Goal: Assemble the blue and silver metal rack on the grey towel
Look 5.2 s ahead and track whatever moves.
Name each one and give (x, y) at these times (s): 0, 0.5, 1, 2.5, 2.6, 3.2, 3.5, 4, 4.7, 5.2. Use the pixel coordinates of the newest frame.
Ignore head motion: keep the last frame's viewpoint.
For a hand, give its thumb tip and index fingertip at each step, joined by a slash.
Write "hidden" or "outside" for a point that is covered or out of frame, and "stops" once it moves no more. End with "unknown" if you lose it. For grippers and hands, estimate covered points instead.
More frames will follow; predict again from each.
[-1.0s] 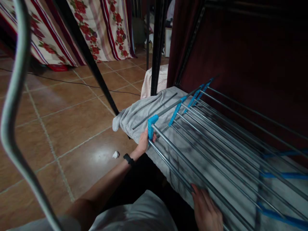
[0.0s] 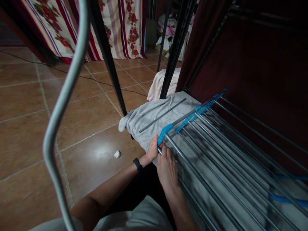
left hand: (155, 134)/(162, 145) (160, 135)/(162, 143) (159, 133)/(163, 143) (159, 135)/(160, 144) (159, 135)/(161, 144) (162, 136)/(162, 144) (163, 135)/(161, 144) (162, 134)/(160, 143) (160, 132)/(163, 143) (159, 132)/(163, 143)

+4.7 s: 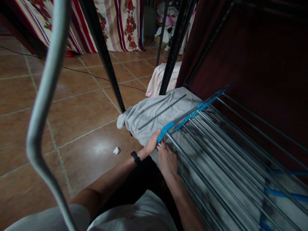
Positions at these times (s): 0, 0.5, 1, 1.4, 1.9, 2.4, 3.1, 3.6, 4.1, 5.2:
left hand: (160, 130)/(163, 141) (159, 129)/(163, 141) (161, 130)/(162, 140) (160, 130)/(168, 139) (161, 129)/(168, 139) (161, 129)/(167, 140) (162, 130)/(168, 140) (155, 144)/(159, 143) (156, 151)/(162, 145) (158, 149)/(162, 147)
right hand: (159, 148)/(161, 139) (160, 148)/(160, 140) (160, 148)/(160, 139) (161, 147)/(159, 140) (160, 148)/(160, 140) (160, 148)/(160, 139) (160, 147)/(163, 137) (166, 169)/(166, 161) (167, 163)/(166, 160) (167, 163)/(165, 159)

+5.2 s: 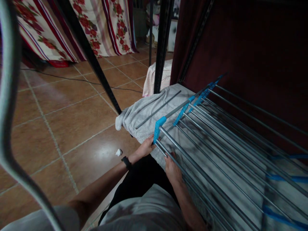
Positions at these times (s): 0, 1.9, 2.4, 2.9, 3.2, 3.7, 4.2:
blue and silver metal rack: (221, 149) (226, 143) (231, 147) (258, 158) (259, 154) (240, 150) (241, 152)
right hand: (166, 158)/(164, 154) outside outside unknown

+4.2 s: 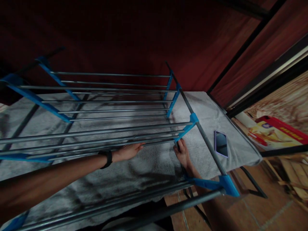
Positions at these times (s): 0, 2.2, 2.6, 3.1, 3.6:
blue and silver metal rack: (123, 133) hidden (101, 143) (105, 137) (121, 131)
left hand: (142, 147)/(146, 145) outside/(8, 184) outside (47, 174)/(46, 169) (59, 165)/(58, 160)

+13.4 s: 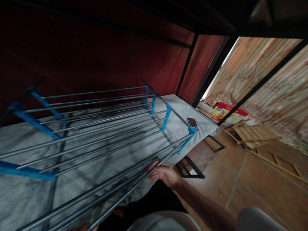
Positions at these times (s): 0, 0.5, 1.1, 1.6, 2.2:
silver metal rod: (135, 186) (135, 186) (121, 200) (110, 208) (111, 207)
right hand: (154, 170)/(150, 170) (154, 172)/(148, 173) (130, 206)/(117, 202) (127, 200)/(118, 195) (135, 188)/(122, 188)

